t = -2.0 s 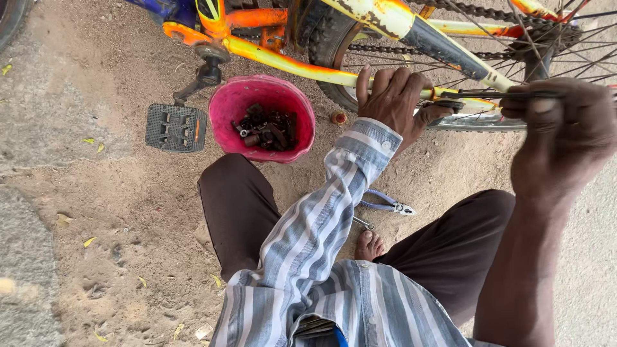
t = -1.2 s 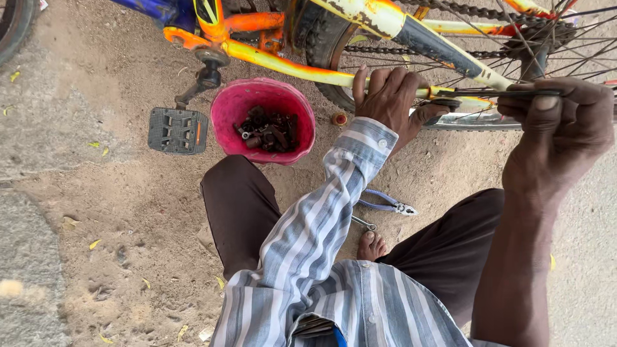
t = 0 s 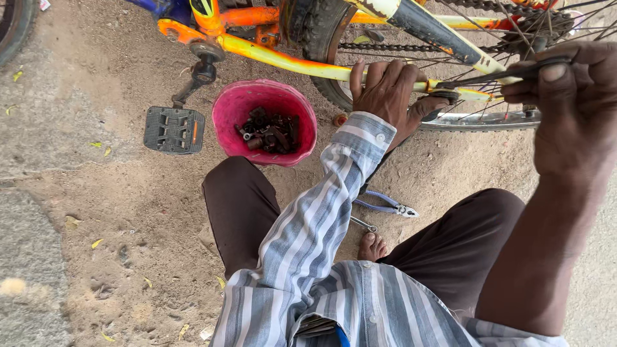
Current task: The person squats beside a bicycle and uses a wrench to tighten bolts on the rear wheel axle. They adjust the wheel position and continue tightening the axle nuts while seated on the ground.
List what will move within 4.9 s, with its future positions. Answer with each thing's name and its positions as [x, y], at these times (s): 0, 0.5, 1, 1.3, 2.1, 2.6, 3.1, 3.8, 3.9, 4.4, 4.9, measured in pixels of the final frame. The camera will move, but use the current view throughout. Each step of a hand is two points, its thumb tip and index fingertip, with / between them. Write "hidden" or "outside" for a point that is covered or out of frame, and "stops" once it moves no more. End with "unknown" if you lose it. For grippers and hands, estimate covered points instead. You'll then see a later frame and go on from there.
dark metal wrench: [506, 74] [506, 81] [478, 75] [479, 79] [482, 89] [500, 91] [521, 94] [496, 86] [485, 90] [507, 87] [534, 84]
left hand: [445, 104]/[418, 83] [446, 105]/[419, 83] [443, 111]/[417, 90] [422, 84]/[415, 64] [446, 109]/[419, 84] [416, 110]/[397, 87] [430, 113]/[413, 85] [427, 110]/[407, 83] [427, 109]/[406, 82] [416, 112]/[395, 92] [424, 108]/[404, 82]
right hand: [548, 75]/[546, 73] [550, 73]/[542, 78] [482, 53]/[469, 49] [393, 82]/[385, 64] [496, 81]/[490, 87] [406, 121]/[401, 99] [566, 104]/[559, 100] [529, 84]/[522, 77] [504, 80]/[494, 76] [429, 80]/[418, 64] [583, 89]/[572, 86]

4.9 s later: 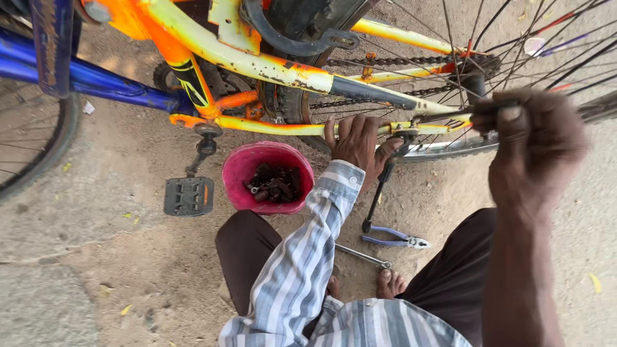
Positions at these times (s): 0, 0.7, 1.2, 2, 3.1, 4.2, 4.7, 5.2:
dark metal wrench: [468, 112] [420, 116] [423, 116] [427, 117] [501, 81] [433, 115] stops
left hand: [400, 143]/[381, 124] [407, 142]/[387, 126] [388, 145]/[376, 126] [401, 140]/[385, 122] [403, 147]/[381, 117] [406, 140]/[384, 122] [413, 138]/[393, 125] [413, 139]/[390, 127]
right hand: [505, 110]/[499, 108] [438, 107]/[433, 108] [406, 129]/[383, 105] [457, 107]/[453, 109] [521, 69]/[505, 75] [468, 101]/[460, 108] [462, 110]/[457, 110] [456, 108]/[446, 108]

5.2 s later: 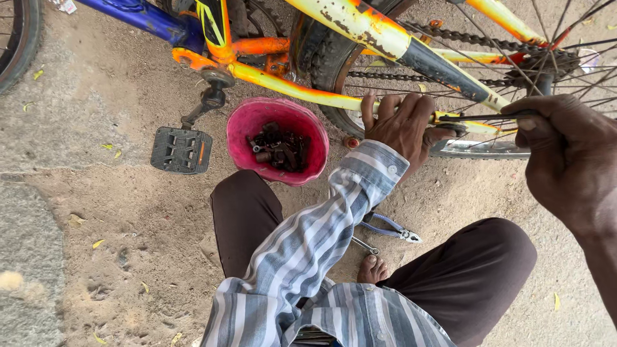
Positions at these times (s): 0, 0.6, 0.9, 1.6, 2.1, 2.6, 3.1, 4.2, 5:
dark metal wrench: [490, 117] [598, 98] [529, 129] [522, 130] [517, 130] [515, 131] [512, 131] [507, 122] [578, 130]
left hand: [451, 133]/[427, 112] [444, 139]/[413, 102] [451, 139]/[416, 110] [451, 148]/[424, 106] [453, 142]/[418, 115] [449, 139]/[420, 105] [454, 143]/[416, 113] [449, 142]/[412, 114] [447, 142]/[408, 115]
right hand: [525, 113]/[512, 109] outside [579, 144]/[562, 141] [453, 107]/[442, 85] [557, 149]/[546, 145] [454, 123]/[447, 90] [556, 146]/[549, 143] [554, 129]/[544, 126] outside

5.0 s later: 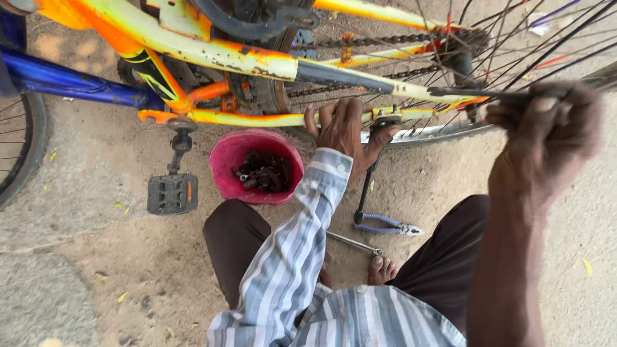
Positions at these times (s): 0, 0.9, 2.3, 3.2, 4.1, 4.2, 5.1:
dark metal wrench: [496, 93] [421, 104] [439, 117] [476, 94] [442, 124] [440, 121] [465, 117]
right hand: [545, 97]/[540, 98] [427, 88]/[420, 82] [479, 121]/[473, 120] [504, 85]/[499, 80] [479, 134]/[474, 127] [478, 130]/[471, 125] [505, 126]/[501, 120]

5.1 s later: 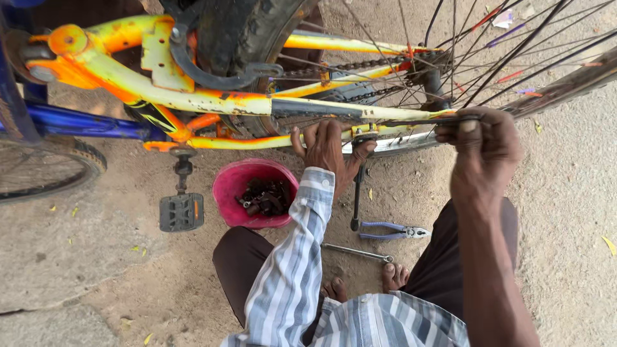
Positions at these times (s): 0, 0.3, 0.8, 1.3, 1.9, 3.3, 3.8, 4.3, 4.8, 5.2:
dark metal wrench: [432, 120] [415, 124] [403, 126] [417, 123] [438, 118] [393, 94] [413, 118] [407, 115] [377, 115] [350, 115]
left hand: [375, 145]/[345, 131] [377, 147]/[348, 131] [375, 148]/[348, 130] [376, 155]/[345, 126] [376, 145]/[348, 129] [373, 142]/[345, 126] [374, 145]/[345, 127] [375, 146]/[346, 132] [370, 145]/[335, 117] [374, 147]/[349, 127]
right hand: [468, 122]/[465, 118] [454, 126]/[449, 120] [440, 125]/[433, 123] [347, 127]/[330, 122] [475, 98]/[472, 103] [424, 86]/[407, 67] [450, 118]/[444, 116] [443, 110]/[435, 111] [360, 125]/[346, 110] [360, 109]/[350, 105]

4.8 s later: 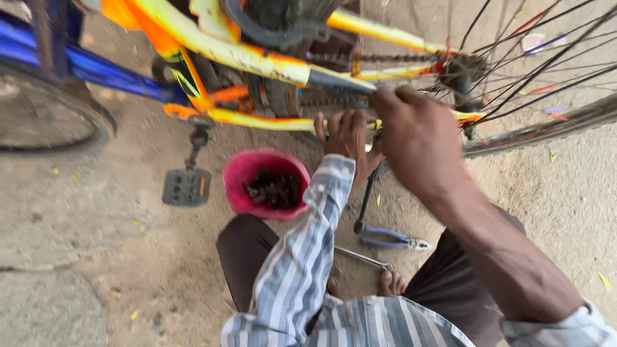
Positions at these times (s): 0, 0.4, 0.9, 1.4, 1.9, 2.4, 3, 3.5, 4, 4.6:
dark metal wrench: [409, 109] [383, 104] [446, 84] [387, 115] [451, 122] [445, 127] [427, 119] [470, 82] [440, 121] [429, 122]
left hand: [392, 142]/[360, 110] [397, 144]/[372, 122] [396, 146]/[367, 125] [390, 146]/[366, 126] [395, 146]/[370, 124] [395, 146]/[370, 126] [400, 145]/[371, 131] [395, 142]/[368, 121] [397, 143]/[367, 123] [393, 140]/[363, 129]
right hand: [391, 116]/[379, 98] [394, 98]/[384, 93] [445, 69]/[439, 77] [382, 121]/[387, 119] [476, 123]/[486, 110] [474, 131]/[470, 127] [446, 110]/[434, 112] [521, 91]/[499, 86] [478, 121]/[465, 119] [457, 122]/[448, 113]

